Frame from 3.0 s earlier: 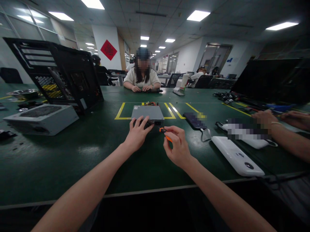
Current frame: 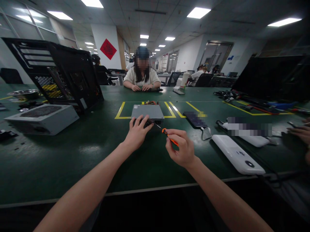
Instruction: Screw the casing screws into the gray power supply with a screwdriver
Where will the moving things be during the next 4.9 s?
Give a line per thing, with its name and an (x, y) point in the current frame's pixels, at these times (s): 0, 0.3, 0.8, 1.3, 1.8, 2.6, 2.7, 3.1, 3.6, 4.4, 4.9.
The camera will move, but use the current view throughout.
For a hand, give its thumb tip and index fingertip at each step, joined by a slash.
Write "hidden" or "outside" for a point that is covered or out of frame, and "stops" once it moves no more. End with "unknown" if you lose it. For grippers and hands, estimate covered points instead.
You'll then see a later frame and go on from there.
orange and black screwdriver: (168, 135) (179, 140) (187, 160) (183, 171) (180, 168) (174, 165) (171, 165) (168, 165) (168, 160) (171, 144) (172, 142)
small casing screw: hidden hidden hidden (155, 133) (159, 136) (157, 133) (156, 133) (156, 131) (156, 130) (163, 127) (163, 126)
left hand: (144, 130)/(154, 124) (143, 135)/(147, 134) (147, 139)/(148, 140) (153, 128)/(154, 130) (155, 131)/(158, 132) (155, 131)/(158, 132) (155, 131)/(157, 132) (155, 130)/(157, 131) (155, 130)/(160, 131) (159, 136)/(162, 135) (159, 136)/(162, 135)
right hand: (169, 140)/(167, 137) (179, 144)/(183, 141) (186, 165)/(191, 164) (186, 180)/(188, 197) (181, 176)/(180, 187) (175, 175)/(171, 164) (170, 176)/(167, 165) (169, 180)/(164, 172) (170, 171)/(164, 163) (171, 149)/(166, 141) (170, 148)/(166, 142)

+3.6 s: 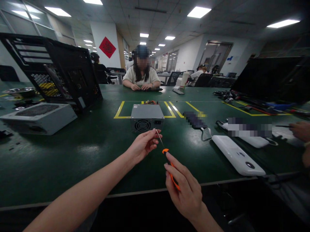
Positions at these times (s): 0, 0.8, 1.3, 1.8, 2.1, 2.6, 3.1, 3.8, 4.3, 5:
orange and black screwdriver: (169, 162) (172, 145) (172, 143) (173, 142) (173, 142) (173, 148) (180, 164) (174, 162) (175, 144) (173, 142)
small casing screw: (156, 130) (164, 127) (164, 127) (165, 126) (166, 128) (152, 126) (154, 129) (154, 129) (162, 123) (162, 124)
left hand: (155, 130)/(160, 131) (159, 137)/(162, 135) (159, 137)/(162, 135) (158, 136)/(161, 134) (157, 135)/(160, 134) (150, 127)/(153, 128) (151, 126)/(153, 128) (153, 127)/(154, 130) (154, 131)/(158, 131) (155, 133)/(158, 133)
right hand: (171, 174)/(165, 165) (172, 150)/(167, 142) (170, 149)/(166, 143) (171, 149)/(166, 143) (172, 149)/(167, 144) (176, 156)/(171, 151) (184, 180)/(179, 171) (176, 178)/(172, 163) (176, 154)/(171, 143) (173, 150)/(169, 139)

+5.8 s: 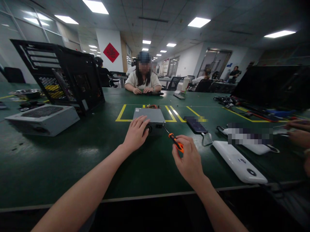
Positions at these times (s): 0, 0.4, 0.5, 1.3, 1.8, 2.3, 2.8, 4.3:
left hand: (148, 129)/(151, 121) (146, 132)/(151, 122) (145, 133)/(150, 123) (145, 135)/(148, 124) stops
right hand: (175, 146)/(175, 141) (174, 150)/(174, 146) (173, 152)/(173, 147) (171, 153)/(169, 150) (171, 150)/(170, 144) (173, 149)/(171, 147) (171, 151)/(169, 150) (170, 150)/(169, 143)

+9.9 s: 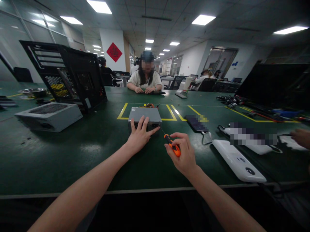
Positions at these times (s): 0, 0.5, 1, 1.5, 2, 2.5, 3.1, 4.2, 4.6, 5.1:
right hand: (167, 146)/(170, 145) (170, 145)/(166, 140) (170, 145)/(166, 140) (169, 144)/(166, 139) (169, 145)/(165, 139) (169, 144)/(168, 138) stops

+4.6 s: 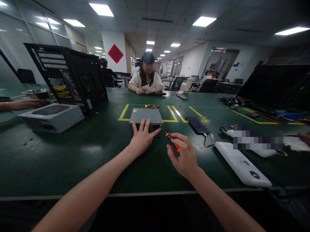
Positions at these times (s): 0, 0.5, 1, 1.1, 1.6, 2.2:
orange and black screwdriver: (171, 140) (171, 141) (171, 142) (171, 141) (171, 144) (162, 143)
right hand: (170, 147)/(169, 141) (170, 147)/(170, 141) (169, 149)/(168, 147) (170, 148)/(171, 143) (169, 150)/(167, 149) (162, 152)/(159, 151)

